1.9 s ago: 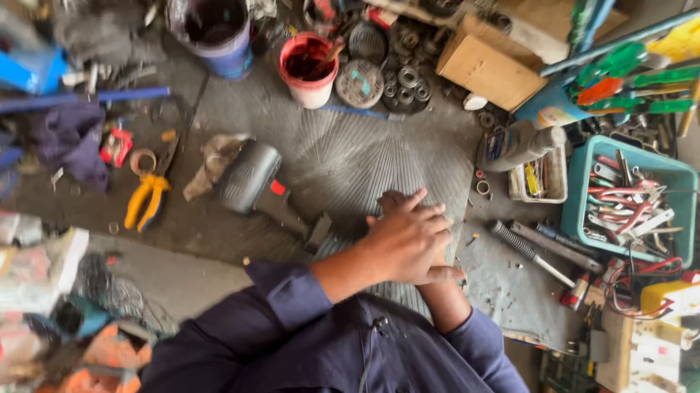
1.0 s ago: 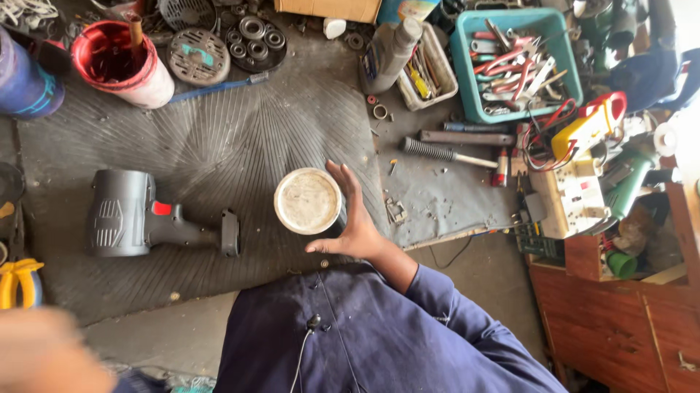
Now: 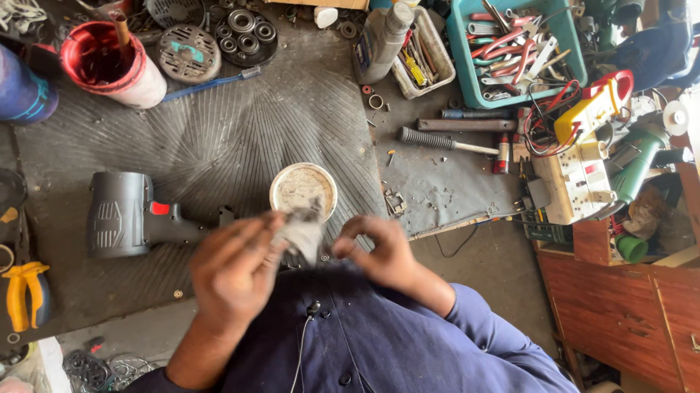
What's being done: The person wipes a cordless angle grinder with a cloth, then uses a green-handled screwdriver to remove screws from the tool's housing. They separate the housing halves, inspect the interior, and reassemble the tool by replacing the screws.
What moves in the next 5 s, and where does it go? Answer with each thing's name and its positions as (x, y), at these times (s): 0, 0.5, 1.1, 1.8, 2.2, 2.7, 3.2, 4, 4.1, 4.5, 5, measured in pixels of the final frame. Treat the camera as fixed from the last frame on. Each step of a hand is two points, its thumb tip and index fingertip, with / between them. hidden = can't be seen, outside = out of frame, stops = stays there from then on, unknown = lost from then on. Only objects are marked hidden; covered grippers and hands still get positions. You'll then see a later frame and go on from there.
yellow tub with white lid: (303, 193) (303, 193) (308, 195) (312, 196) (304, 195) (310, 153) (315, 113) (315, 81) stops
grey cloth rag: (301, 234) (234, 213) (313, 184) (297, 195) (174, 193) (285, 188) (195, 200) (279, 236) (277, 218) (172, 293) outside
left hand: (280, 235)/(275, 218) (242, 224)/(230, 208) (342, 228)/(312, 176) (306, 232)/(296, 227) (213, 201)/(199, 183) (335, 221)/(329, 173) (141, 195)/(154, 184) (232, 250)/(242, 229) (222, 281)/(229, 251) (52, 346)/(48, 299) outside
right hand: (345, 248)/(347, 234) (376, 198)/(353, 165) (314, 212)/(316, 174) (308, 211)/(315, 171) (305, 220)/(314, 168) (310, 212)/(309, 175) (288, 143)/(324, 89) (218, 246)/(209, 237) (226, 217)/(203, 221) (98, 275)/(39, 302) outside/(2, 312)

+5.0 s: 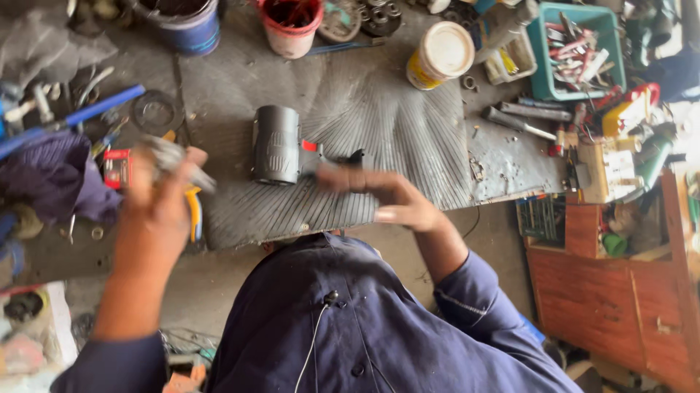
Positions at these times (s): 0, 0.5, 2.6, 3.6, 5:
grey cloth rag: (175, 164) (126, 149) stops
black cordless power tool with red trigger: (296, 153) (323, 149) (418, 132) (442, 130) (604, 63)
green-handled screwdriver: hidden hidden (584, 89) (510, 92) (517, 102)
left hand: (195, 197)/(206, 161) (349, 164)/(325, 92) (433, 183)/(433, 164) (461, 118)/(458, 110) (549, 115)/(531, 87)
right hand: (367, 222)/(330, 177) (382, 210)/(374, 179) (615, 86)/(580, 96) (531, 80)/(508, 88) (524, 103)/(511, 98)

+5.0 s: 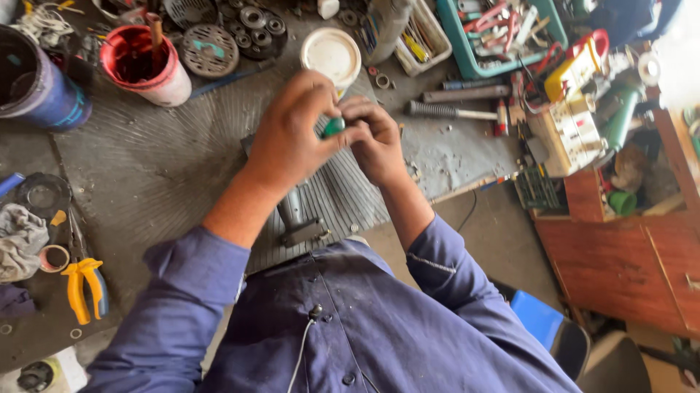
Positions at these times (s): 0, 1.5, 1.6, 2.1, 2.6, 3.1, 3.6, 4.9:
green-handled screwdriver: (334, 128) hidden hidden (320, 108) (309, 108) (279, 132) (286, 142) (301, 116)
left hand: (364, 138)/(327, 113) (335, 124)/(352, 89) (340, 122)/(349, 91) (332, 129)/(323, 84) (315, 126)/(310, 116) (291, 142)/(287, 133) (290, 143)/(288, 136) (310, 126)/(307, 118)
right hand: (349, 124)/(344, 118) (318, 138)/(311, 134) (319, 141)/(313, 134) (314, 140)/(315, 127) (312, 156)/(316, 140) (312, 147)/(315, 144) (308, 145)/(313, 139) (319, 149)/(320, 141)

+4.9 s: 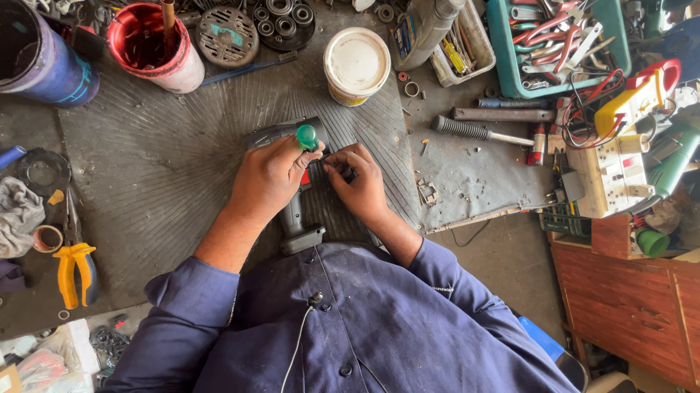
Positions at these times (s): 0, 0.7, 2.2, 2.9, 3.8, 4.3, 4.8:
black cordless power tool with red trigger: (291, 175) (291, 175) (291, 175) (291, 175) (291, 175) (291, 175) (274, 178)
green-handled screwdriver: (308, 140) (320, 142) (311, 128) (256, 114) (245, 138) (300, 151) hidden
left hand: (318, 152)/(315, 143) (322, 157)/(314, 147) (314, 144)/(309, 135) (277, 139)/(277, 138) (262, 152)/(260, 149) (294, 162)/(294, 150) (295, 184)/(286, 127)
right hand: (328, 169)/(330, 161) (328, 168)/(329, 157) (317, 166)/(325, 157) (316, 160)/(322, 157) (378, 91)/(387, 80) (342, 144)/(331, 126) (304, 154)/(297, 163)

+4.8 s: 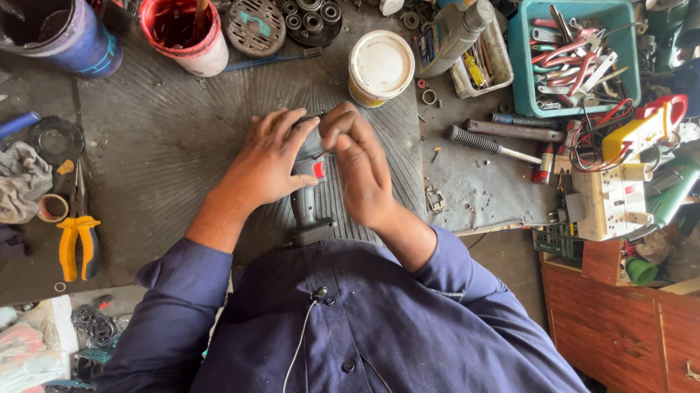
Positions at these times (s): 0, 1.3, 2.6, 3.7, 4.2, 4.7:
green-handled screwdriver: hidden (323, 147) hidden (335, 131) (348, 133) (343, 136)
left hand: (315, 177)/(313, 120) (350, 158)/(312, 133) (344, 165)/(359, 140) (321, 171)/(319, 85) (298, 160)/(299, 133) (306, 148)/(310, 127)
right hand: (341, 145)/(330, 154) (301, 154)/(313, 138) (326, 132)/(307, 131) (327, 152)/(319, 142) (329, 149)/(321, 138) (326, 155)/(320, 138)

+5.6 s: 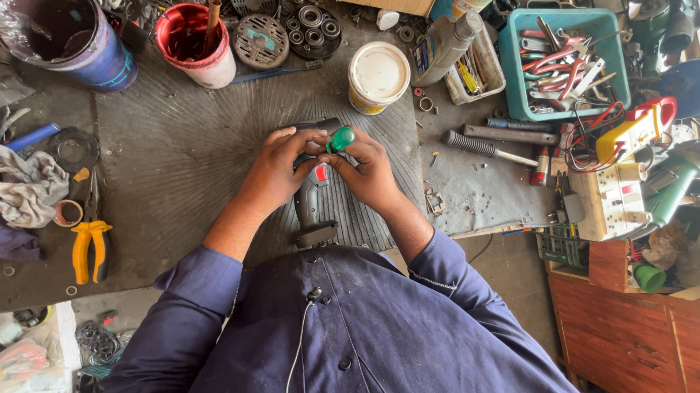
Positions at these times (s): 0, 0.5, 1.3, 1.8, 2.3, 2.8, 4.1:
black cordless power tool with red trigger: (308, 172) (310, 171) (309, 167) (310, 166) (310, 166) (305, 165) (293, 187)
green-handled screwdriver: (338, 142) (332, 145) (338, 135) (336, 155) (334, 174) hidden hidden
left hand: (321, 161)/(327, 131) (322, 161)/(323, 145) (316, 155)/(320, 140) (321, 178)/(319, 167) (319, 186)/(319, 176) (294, 175)/(288, 128) (309, 210)/(336, 188)
right hand: (322, 160)/(321, 146) (321, 163)/(322, 143) (331, 148)/(323, 141) (331, 168)/(325, 163) (353, 187)/(337, 139) (333, 188)/(336, 204) (319, 185)/(317, 169)

